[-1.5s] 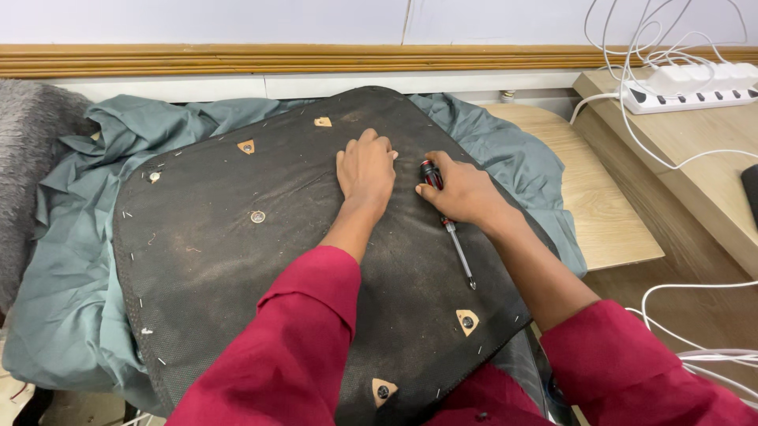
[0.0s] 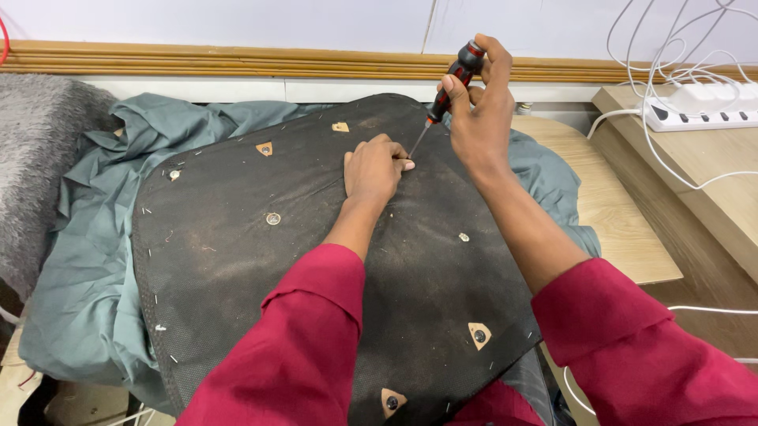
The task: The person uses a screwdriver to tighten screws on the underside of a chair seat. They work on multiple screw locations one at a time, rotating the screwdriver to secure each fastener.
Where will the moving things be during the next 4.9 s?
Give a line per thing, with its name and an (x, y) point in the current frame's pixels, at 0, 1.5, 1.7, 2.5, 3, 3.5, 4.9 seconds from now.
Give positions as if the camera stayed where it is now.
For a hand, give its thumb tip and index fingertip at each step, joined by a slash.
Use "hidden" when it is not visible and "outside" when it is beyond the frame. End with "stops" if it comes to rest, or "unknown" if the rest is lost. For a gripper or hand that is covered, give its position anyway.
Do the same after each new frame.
red and black screwdriver: (441, 104) (421, 85) (419, 85) (435, 94) (431, 90) (433, 89) (425, 93)
right hand: (446, 77)/(480, 39) (411, 94)/(427, 18) (413, 100)/(424, 18) (422, 98)/(461, 29) (427, 101)/(458, 31) (426, 103)/(458, 23) (419, 103)/(432, 35)

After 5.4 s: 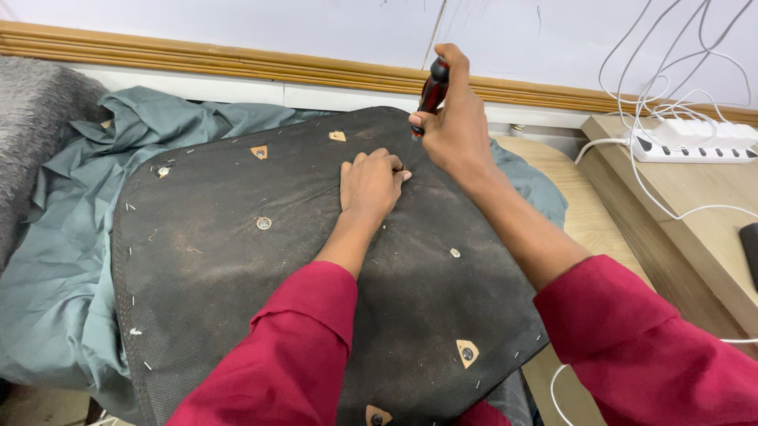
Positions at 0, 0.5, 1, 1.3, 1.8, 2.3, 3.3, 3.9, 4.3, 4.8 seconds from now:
red and black screwdriver: (428, 106) (422, 103) (424, 111) (430, 114) (429, 124) (432, 112) (425, 117) (426, 119) (426, 117) (434, 118)
right hand: (424, 117)/(444, 54) (408, 114)/(418, 44) (413, 113)/(438, 49) outside/(434, 54) (475, 8)/(437, 87) (461, 9)/(440, 57) (453, 21)/(438, 69) (448, 18)/(448, 71) (442, 22)/(438, 68) (487, 18)/(463, 63)

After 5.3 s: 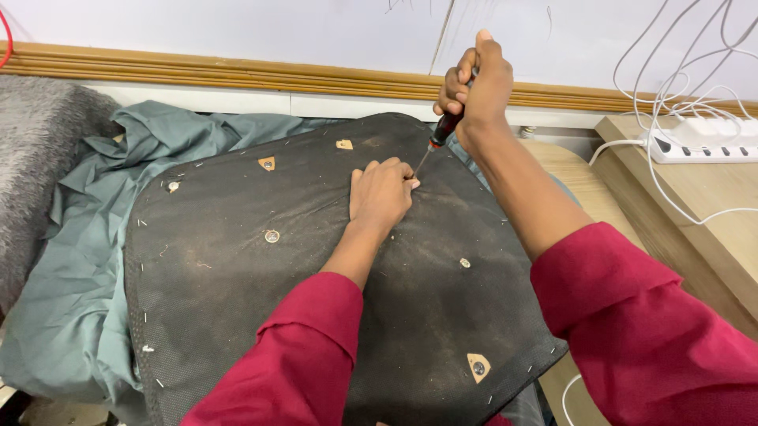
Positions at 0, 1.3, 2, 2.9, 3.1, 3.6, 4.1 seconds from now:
red and black screwdriver: (444, 128) (512, 233) hidden hidden hidden hidden (517, 207)
black chair seat: (339, 278) (350, 282) (378, 273) (412, 277) (406, 278) (403, 276) (427, 279)
left hand: (415, 180)/(412, 182) (345, 178)/(328, 169) (370, 123)/(346, 131) (669, 65)/(662, 56) (663, 81)/(654, 75) (643, 92)/(632, 93) (413, 147)/(401, 140)
right hand: (488, 32)/(473, 78) (468, 193)/(485, 191) (507, 204)/(536, 229) (528, 220)/(548, 206) (529, 224)/(548, 209) (525, 221)/(542, 202) (506, 214)/(517, 198)

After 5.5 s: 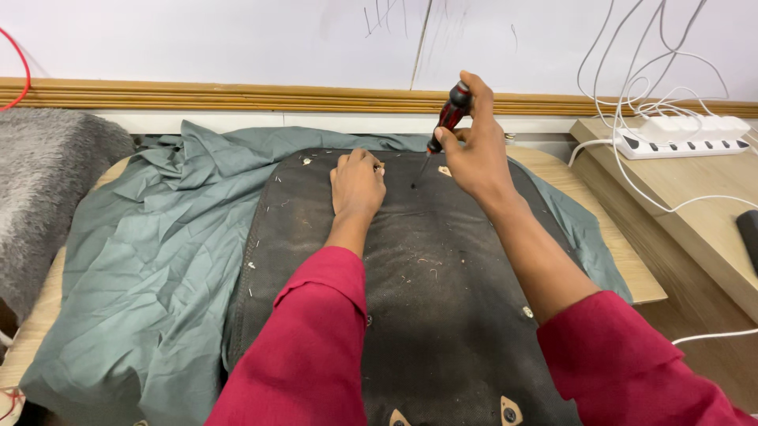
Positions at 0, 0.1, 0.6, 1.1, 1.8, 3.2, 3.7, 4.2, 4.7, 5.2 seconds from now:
red and black screwdriver: (442, 130) (437, 120) (405, 115) (391, 111) (396, 114) (392, 117) (395, 117) (399, 118) stops
right hand: (442, 131)/(467, 70) (432, 122)/(465, 64) (402, 119)/(424, 62) (383, 113)/(402, 56) (388, 100)/(408, 60) (391, 102)/(400, 61) (400, 103)/(408, 64) (398, 107)/(412, 65) (408, 105)/(422, 61) (412, 105)/(426, 60)

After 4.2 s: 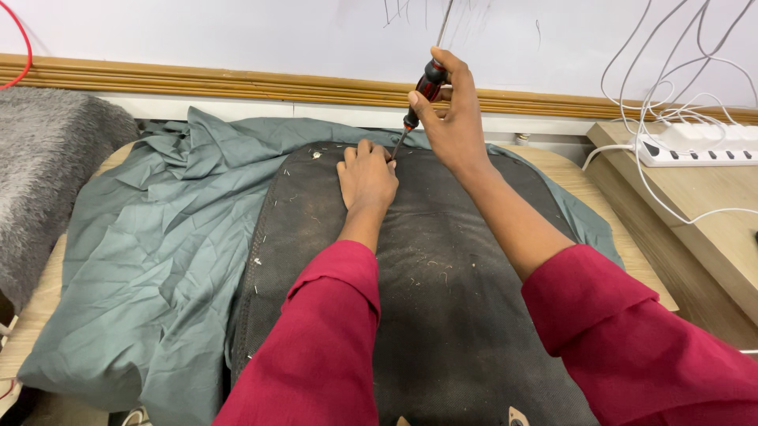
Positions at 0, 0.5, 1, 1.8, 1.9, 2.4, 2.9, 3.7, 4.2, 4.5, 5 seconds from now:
red and black screwdriver: (418, 105) (421, 103) (423, 102) (415, 103) (416, 103) (418, 103) (424, 104) (438, 183) (425, 188) (420, 191) (419, 191)
right hand: (418, 94)/(436, 49) (428, 92)/(446, 44) (432, 92)/(450, 44) (423, 93)/(436, 43) (420, 93)/(438, 44) (418, 95)/(442, 45) (432, 90)/(449, 47) (467, 156)/(480, 144) (450, 158)/(464, 147) (443, 159)/(454, 152) (441, 162)/(453, 155)

